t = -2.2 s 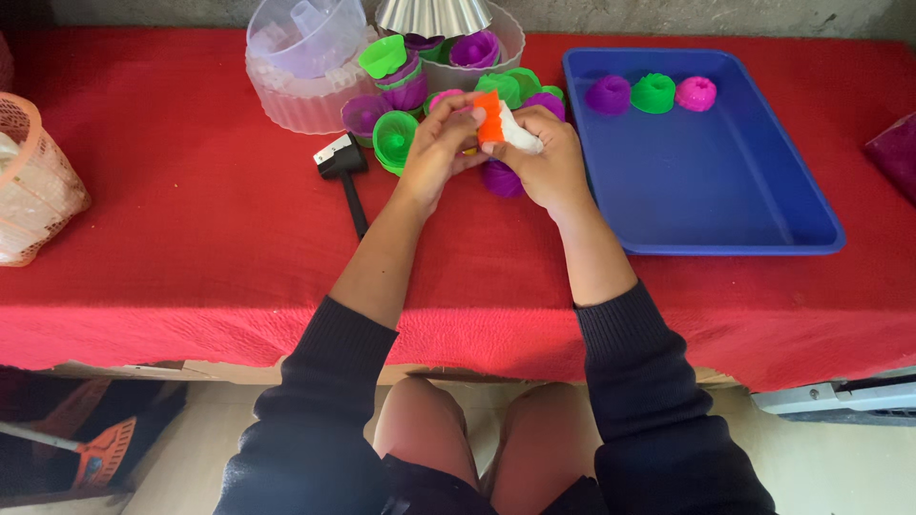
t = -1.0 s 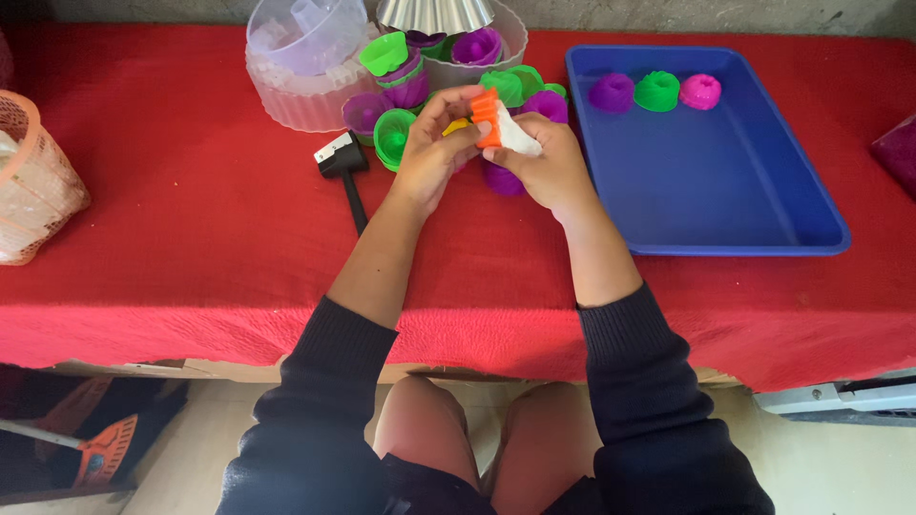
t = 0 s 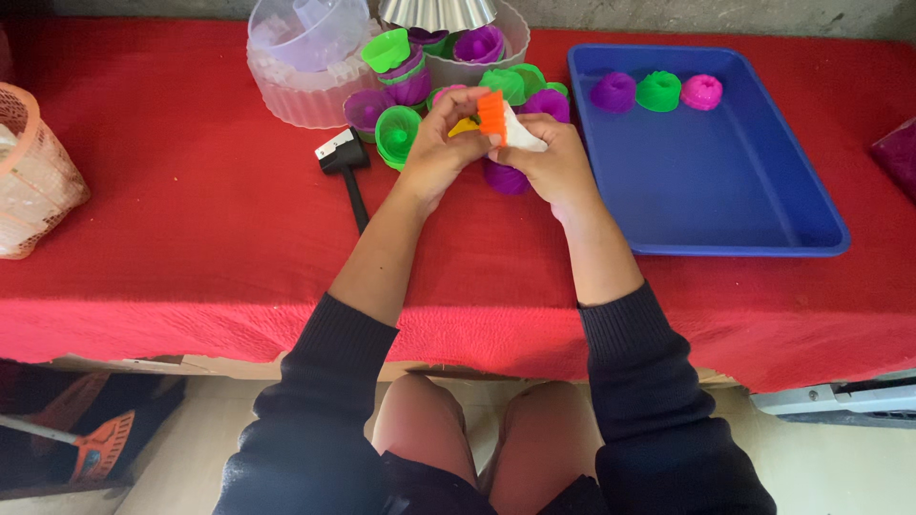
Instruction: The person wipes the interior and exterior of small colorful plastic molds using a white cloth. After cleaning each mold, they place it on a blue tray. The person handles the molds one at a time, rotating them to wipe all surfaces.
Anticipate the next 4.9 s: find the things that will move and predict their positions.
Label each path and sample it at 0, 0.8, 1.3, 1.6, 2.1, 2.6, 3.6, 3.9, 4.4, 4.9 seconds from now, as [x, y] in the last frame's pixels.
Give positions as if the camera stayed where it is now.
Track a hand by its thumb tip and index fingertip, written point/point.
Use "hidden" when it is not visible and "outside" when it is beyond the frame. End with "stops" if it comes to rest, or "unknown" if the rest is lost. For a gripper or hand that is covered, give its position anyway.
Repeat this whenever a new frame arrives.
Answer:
left hand: [497, 138]/[487, 96] [495, 127]/[485, 103] [501, 142]/[492, 98] [495, 119]/[487, 103] [488, 114]/[479, 98] [493, 122]/[480, 92] [492, 124]/[486, 99] [492, 123]/[485, 100] [484, 111]/[481, 92] [495, 128]/[489, 91]
right hand: [488, 154]/[492, 131] [507, 151]/[518, 136] [485, 156]/[491, 135] [488, 154]/[498, 135] [503, 151]/[513, 126] [486, 153]/[497, 138] [497, 153]/[503, 127] [490, 151]/[502, 126] [510, 135]/[513, 116] [501, 128]/[504, 112]

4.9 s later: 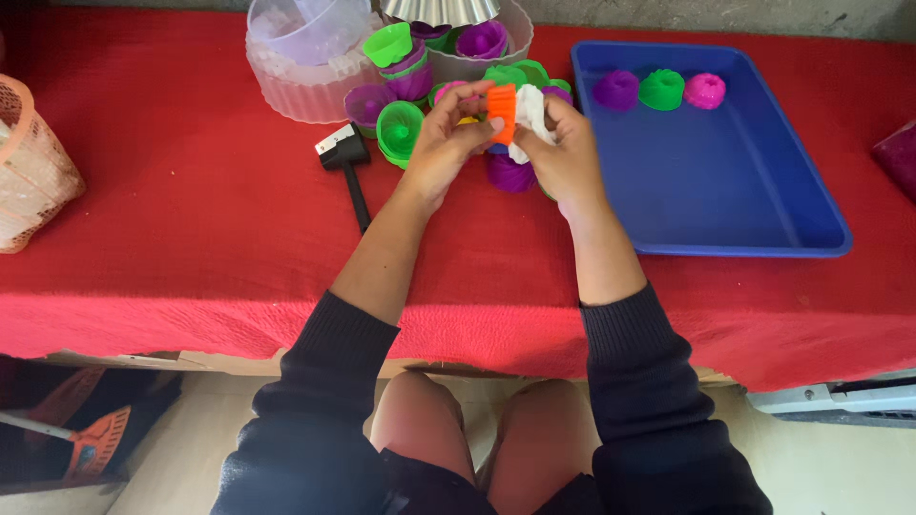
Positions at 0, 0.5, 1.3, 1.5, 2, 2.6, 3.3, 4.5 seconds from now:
left hand: [499, 123]/[494, 86] [498, 124]/[490, 84] [502, 130]/[492, 81] [506, 131]/[494, 92] [486, 103]/[482, 92] [508, 133]/[496, 83] [492, 109]/[494, 98] [491, 111]/[489, 82]
right hand: [506, 124]/[509, 108] [494, 142]/[507, 135] [497, 134]/[503, 112] [500, 132]/[507, 105] [503, 135]/[515, 106] [508, 142]/[504, 137] [492, 143]/[509, 125] [498, 137]/[518, 121]

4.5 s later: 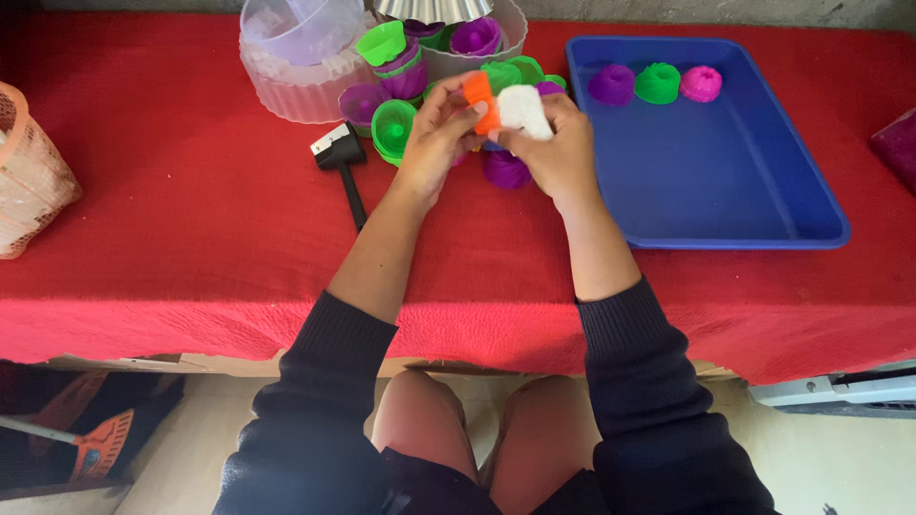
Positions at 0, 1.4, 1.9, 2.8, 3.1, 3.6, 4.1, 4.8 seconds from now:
left hand: [483, 107]/[481, 79] [502, 130]/[484, 76] [492, 118]/[491, 92] [502, 131]/[495, 85] [493, 121]/[495, 87] [497, 128]/[488, 83] [493, 115]/[492, 99] [501, 127]/[491, 80]
right hand: [491, 134]/[511, 117] [500, 145]/[494, 127] [483, 150]/[495, 129] [486, 149]/[499, 136] [484, 154]/[495, 137] [484, 154]/[499, 126] [482, 147]/[495, 125] [486, 145]/[493, 112]

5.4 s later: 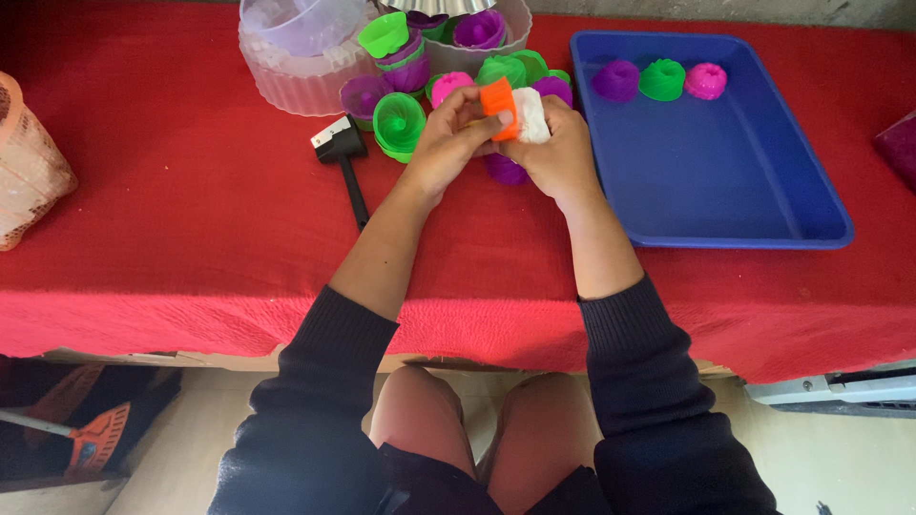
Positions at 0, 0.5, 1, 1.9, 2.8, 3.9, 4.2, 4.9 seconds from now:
small orange fluted mold: [499, 109] [487, 99] [495, 105] [499, 101] [491, 96] stops
left hand: [506, 116]/[502, 98] [501, 125]/[488, 73] [503, 135]/[502, 81] [505, 129]/[493, 70] [496, 104]/[489, 77] [497, 106]/[481, 70] [509, 133]/[493, 79] [496, 106]/[487, 75]
right hand: [493, 142]/[510, 126] [506, 137]/[526, 118] [495, 121]/[500, 111] [510, 114]/[508, 113] [494, 124]/[508, 104] [502, 119]/[514, 94] [501, 114]/[500, 105] [495, 127]/[513, 97]

